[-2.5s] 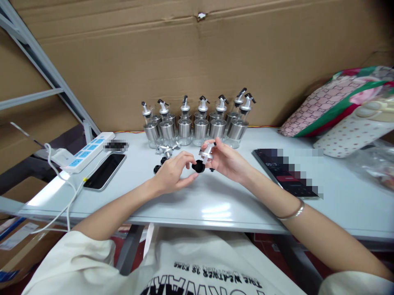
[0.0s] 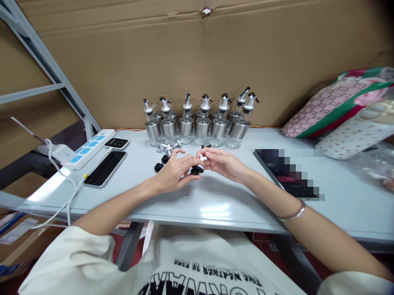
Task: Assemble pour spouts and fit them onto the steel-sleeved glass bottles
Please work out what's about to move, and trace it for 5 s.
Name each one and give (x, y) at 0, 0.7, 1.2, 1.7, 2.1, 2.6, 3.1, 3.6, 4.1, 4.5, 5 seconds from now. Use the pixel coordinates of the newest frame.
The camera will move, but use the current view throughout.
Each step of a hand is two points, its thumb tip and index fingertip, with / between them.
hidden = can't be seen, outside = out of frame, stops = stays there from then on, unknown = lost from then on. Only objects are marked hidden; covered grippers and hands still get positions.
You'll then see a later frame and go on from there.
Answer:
silver pour spout: (201, 160) (196, 160) hidden hidden hidden hidden hidden hidden hidden (194, 173) (194, 175)
round black stopper: (196, 170) (193, 162) (195, 161) (194, 163) (193, 166) (194, 165) (194, 166) (194, 167) stops
left hand: (202, 178)/(202, 166) (199, 168)/(196, 158) (194, 167)/(198, 156) (193, 168)/(198, 156) (191, 173)/(198, 156) (193, 171)/(198, 153) (192, 172)/(198, 156) (191, 173)/(198, 156) (190, 175)/(198, 158) (191, 177)/(199, 160) (190, 178)/(200, 165)
right hand: (204, 154)/(199, 157) (197, 162)/(195, 161) (197, 166)/(197, 159) (196, 168)/(192, 160) (199, 172)/(189, 165) (199, 170)/(190, 163) (199, 173)/(191, 165) (200, 172)/(193, 166) (199, 173)/(192, 166) (200, 174)/(190, 167) (200, 176)/(193, 169)

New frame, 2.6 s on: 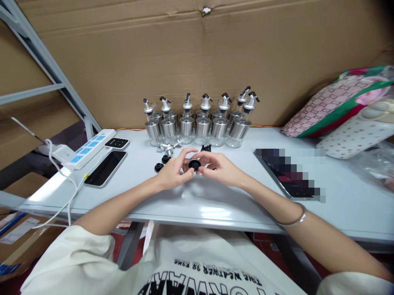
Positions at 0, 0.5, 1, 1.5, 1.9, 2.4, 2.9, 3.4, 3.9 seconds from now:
round black stopper: (195, 165) (194, 165) (194, 167) (193, 167) (194, 168) (194, 170) (194, 172) stops
left hand: (193, 171)/(198, 153) (192, 172)/(198, 156) (192, 173)/(198, 156) (190, 175)/(198, 157) (191, 177)/(200, 160) (190, 178)/(200, 164) (191, 180)/(200, 169) stops
right hand: (199, 170)/(190, 163) (199, 173)/(192, 165) (200, 172)/(193, 165) (199, 172)/(192, 166) (201, 174)/(190, 167) (200, 176)/(193, 169) (200, 178)/(195, 172) (201, 178)/(194, 174) (202, 178)/(193, 174)

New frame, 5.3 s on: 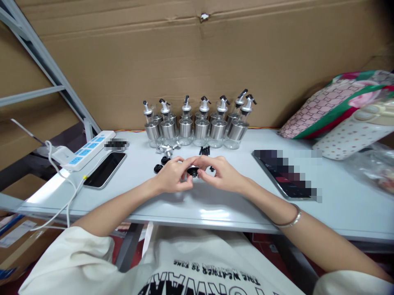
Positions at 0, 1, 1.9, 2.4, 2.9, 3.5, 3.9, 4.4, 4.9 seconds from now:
silver pour spout: (194, 174) (195, 162) (193, 159) (196, 161) (196, 158) stops
black spout lever: hidden hidden (210, 152) (214, 153) (201, 149) (199, 150) stops
left hand: (189, 177)/(203, 160) (193, 171)/(196, 157) (191, 171)/(196, 165) (194, 173)/(200, 165) (197, 171)/(200, 162) (196, 168)/(199, 160) (197, 169)/(199, 161) (197, 172)/(199, 161) (198, 173)/(199, 161)
right hand: (201, 171)/(193, 171) (200, 170)/(198, 163) (218, 156)/(211, 155) (220, 155)/(216, 157) (206, 152)/(204, 148) (206, 155)/(202, 153) (205, 156)/(202, 155) (201, 158)/(201, 159) (201, 157)/(202, 159)

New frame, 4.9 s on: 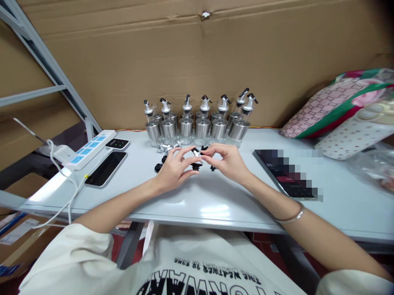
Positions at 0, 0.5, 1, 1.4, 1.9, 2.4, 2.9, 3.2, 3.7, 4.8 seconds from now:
silver pour spout: (197, 157) (198, 157) (201, 161) (202, 165) (204, 163) (238, 78) (257, 27) outside (212, 130) (211, 129)
round black stopper: (196, 166) (197, 167) (200, 172) (202, 176) (202, 172) (237, 83) hidden hidden hidden (209, 140)
steel-sleeved glass bottle: hidden hidden hidden hidden hidden hidden hidden (232, 47) (199, 165) (201, 170)
left hand: (199, 172)/(200, 160) (201, 173)/(201, 161) (200, 176)/(204, 165) (204, 181)/(204, 164) (193, 168)/(199, 167) (197, 176)/(206, 173) (198, 184)/(207, 185) (205, 182)/(205, 167) (207, 186)/(201, 159) (208, 188)/(205, 162)
right hand: (202, 156)/(203, 158) (202, 156)/(207, 162) (205, 153)/(196, 161) (206, 154)/(198, 165) (204, 146)/(204, 161) (230, 60)/(234, 77) (216, 103)/(222, 99) (243, 4)/outside (192, 138)/(207, 135) (196, 110)/(195, 117)

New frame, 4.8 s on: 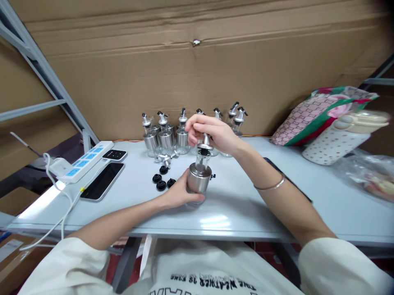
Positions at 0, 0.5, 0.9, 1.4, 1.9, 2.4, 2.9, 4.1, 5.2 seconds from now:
silver pour spout: (206, 142) (210, 141) (209, 143) (208, 146) (208, 152) (212, 157) (210, 144) (214, 110) (214, 110)
round black stopper: (204, 152) (207, 147) (206, 149) (205, 151) (205, 158) (211, 164) (208, 153) hidden hidden
black spout lever: hidden hidden hidden hidden hidden hidden (212, 137) (214, 105) (214, 105)
steel-sleeved glass bottle: (198, 179) (197, 180) (197, 180) (197, 180) (198, 185) (200, 187) (199, 182) (209, 129) (209, 129)
left hand: (206, 198)/(202, 172) (205, 196)/(202, 176) (206, 198)/(203, 177) (206, 198)/(204, 176) (205, 204)/(204, 179) (206, 209)/(206, 184) (207, 200)/(206, 178) (195, 169)/(199, 172) (197, 172)/(200, 174)
right hand: (192, 125)/(191, 131) (201, 105)/(197, 116) (198, 108)/(200, 120) (190, 119)/(195, 129) (187, 126)/(193, 136) (188, 136)/(194, 147) (209, 153)/(211, 143) (218, 125)/(215, 113) unknown

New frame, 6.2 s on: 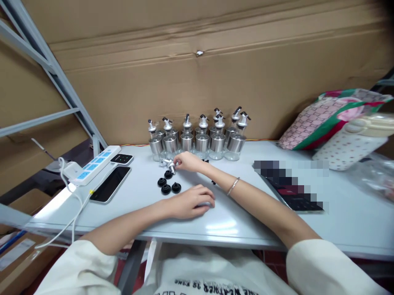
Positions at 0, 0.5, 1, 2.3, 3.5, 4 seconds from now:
silver pour spout: (172, 166) (202, 164) (200, 175) (200, 176) (199, 177) (199, 179)
small black spout cap: (214, 183) (214, 183) (214, 183) (219, 175) (202, 168) (203, 171)
left hand: (209, 209)/(215, 211) (208, 194)/(211, 192) (207, 185)/(204, 194) (209, 186)/(202, 195) (207, 186)/(202, 199) (204, 188)/(200, 203)
right hand: (176, 168)/(174, 165) (204, 165)/(204, 160) (202, 169)/(203, 171) (222, 177)/(222, 175) (207, 171)/(204, 170) (205, 171)/(195, 171)

